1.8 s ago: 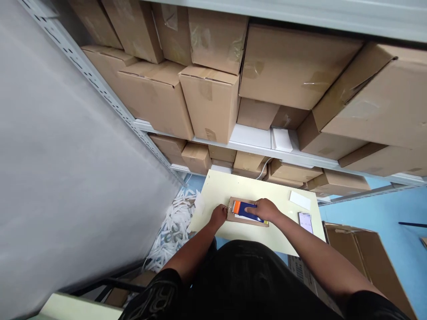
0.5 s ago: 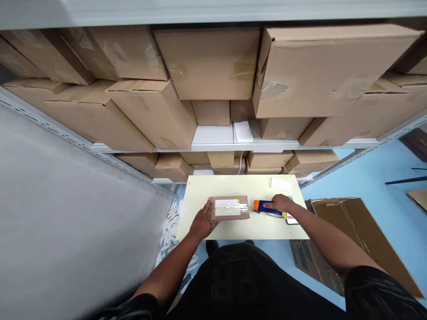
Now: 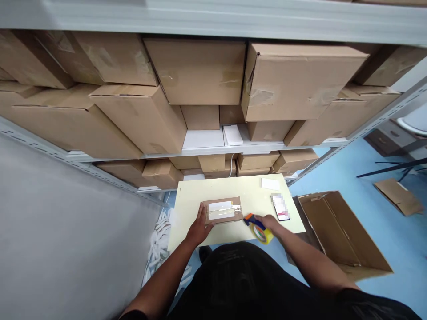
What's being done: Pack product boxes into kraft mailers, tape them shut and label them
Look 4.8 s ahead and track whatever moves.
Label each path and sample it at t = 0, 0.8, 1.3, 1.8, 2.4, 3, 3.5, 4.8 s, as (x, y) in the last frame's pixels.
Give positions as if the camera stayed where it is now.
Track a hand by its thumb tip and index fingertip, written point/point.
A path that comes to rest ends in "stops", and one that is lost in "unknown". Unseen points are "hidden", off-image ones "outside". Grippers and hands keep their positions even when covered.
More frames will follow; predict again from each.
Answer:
small flat kraft mailer box: (222, 211) (223, 211) (223, 211) (223, 212) (223, 210) (226, 204) stops
orange and blue tape dispenser: (258, 228) (253, 207) (244, 180) (253, 192) (257, 206) (257, 207) (259, 205) (254, 237)
left hand: (213, 222)/(205, 204) (213, 222)/(200, 205) (207, 228)/(198, 216) (209, 230)/(204, 213) (210, 225)/(208, 217) (209, 218)/(210, 212) (218, 216)/(219, 212) (248, 205)/(247, 201)
right hand: (254, 214)/(260, 224) (251, 210)/(254, 212) (246, 189)/(252, 193) (252, 197)/(258, 201) (245, 223)/(245, 210) (245, 207)/(248, 204) (258, 213)/(259, 216) (258, 225)/(252, 234)

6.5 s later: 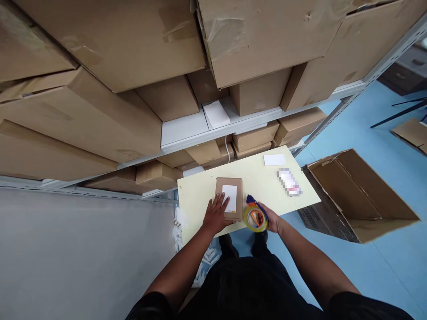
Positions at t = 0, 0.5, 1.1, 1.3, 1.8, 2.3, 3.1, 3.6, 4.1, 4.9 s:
small flat kraft mailer box: (229, 198) (225, 196) (223, 197) (224, 197) (218, 193) (223, 189) (219, 196) (226, 194) stops
orange and blue tape dispenser: (255, 214) (255, 211) (259, 214) (248, 221) (247, 187) (243, 225) (255, 200) (250, 219) (248, 192) (246, 232)
left hand: (234, 222)/(229, 198) (236, 222)/(229, 201) (233, 212)/(226, 191) (234, 209)/(225, 190) (224, 216)/(222, 194) (234, 207)/(225, 188) (230, 217)/(227, 193) (241, 216)/(231, 195) (231, 217)/(226, 196) (237, 215)/(228, 194)
right hand: (258, 203)/(251, 212) (258, 201)/(250, 207) (258, 201)/(252, 207) (256, 210)/(245, 214) (243, 176)/(241, 184) (250, 212)/(239, 218) (254, 188)/(252, 195) (254, 208)/(245, 210) (247, 182)/(245, 190) (234, 225)/(240, 224)

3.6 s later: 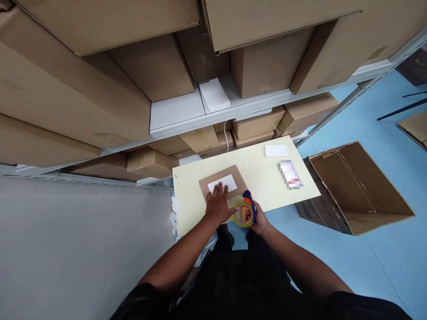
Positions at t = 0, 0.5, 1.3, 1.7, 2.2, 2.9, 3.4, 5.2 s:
orange and blue tape dispenser: (246, 211) (245, 184) (241, 223) (260, 225) (235, 150) (172, 113) (166, 106) (166, 106)
left hand: (237, 208)/(227, 186) (227, 209)/(223, 187) (233, 206)/(224, 185) (233, 207)/(224, 186) (217, 214)/(212, 202) (192, 246)/(193, 232) (198, 192)/(198, 182) (201, 188)/(205, 189)
right hand: (251, 200)/(241, 202) (244, 173)/(243, 181) (229, 216)/(235, 215) (253, 213)/(256, 222) (231, 150)/(240, 160) (164, 128)/(175, 110) unknown

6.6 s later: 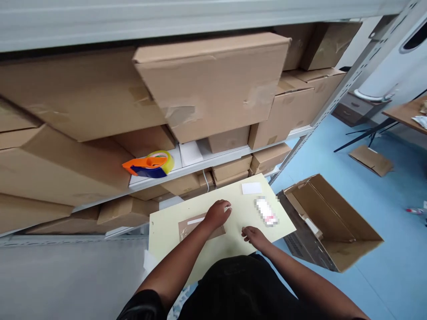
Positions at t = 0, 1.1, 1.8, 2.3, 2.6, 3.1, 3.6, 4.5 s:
white adhesive label: (252, 188) (254, 186) (257, 185) (269, 184) (286, 193) (245, 196) (189, 223) (203, 221)
left hand: (230, 209)/(232, 207) (251, 190)/(252, 192) (259, 184)/(257, 179) (259, 188)/(259, 182) (261, 188)/(260, 183) (229, 198)/(229, 203) (163, 240)/(170, 242) (179, 242)/(183, 245)
right hand: (243, 226)/(243, 235) (261, 220)/(258, 224) (270, 181)/(268, 185) (277, 183)/(280, 187) (291, 192)/(292, 198) (259, 191)/(256, 197) (182, 236)/(186, 231) (197, 238)/(199, 232)

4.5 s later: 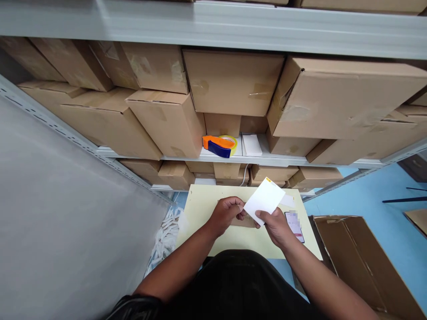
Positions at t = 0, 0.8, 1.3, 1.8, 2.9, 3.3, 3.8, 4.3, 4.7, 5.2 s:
white adhesive label: (264, 201) (265, 202) (250, 208) (246, 213) (216, 219) (223, 217) (222, 214) (236, 213) stops
left hand: (243, 208)/(244, 211) (245, 209)/(244, 212) (245, 212)/(245, 213) (242, 217)/(243, 218) (137, 242)/(133, 247) (159, 223)/(158, 226) (214, 198)/(218, 208) (225, 213)/(223, 211) (225, 210)/(226, 207) (225, 211)/(227, 203)
right hand: (255, 212)/(253, 208) (256, 213)/(254, 209) (251, 208)/(253, 206) (251, 211)/(249, 217) (226, 209)/(226, 214) (230, 210)/(230, 216) (240, 218)/(238, 217) (251, 223)/(251, 218) (249, 216)/(248, 214) (250, 218)/(248, 212)

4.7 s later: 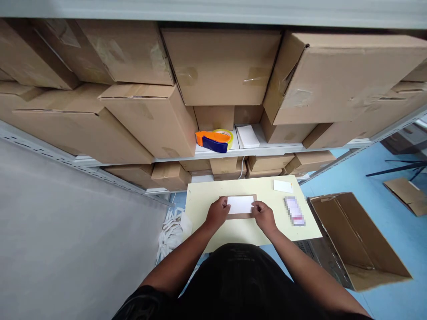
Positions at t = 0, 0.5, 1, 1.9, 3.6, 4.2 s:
small flat kraft mailer box: (238, 206) (238, 206) (239, 206) (239, 205) (276, 188) (409, 228)
white adhesive label: (240, 204) (240, 207) (239, 206) (240, 205) (283, 190) outside
left hand: (229, 206)/(229, 203) (228, 207)/(229, 199) (225, 208)/(221, 198) (224, 210)/(224, 208) (258, 191)/(257, 183) (415, 212)/(402, 208)
right hand: (253, 208)/(252, 206) (254, 210)/(251, 204) (257, 207)/(259, 200) (260, 208)/(256, 208) (313, 206)/(301, 200) outside

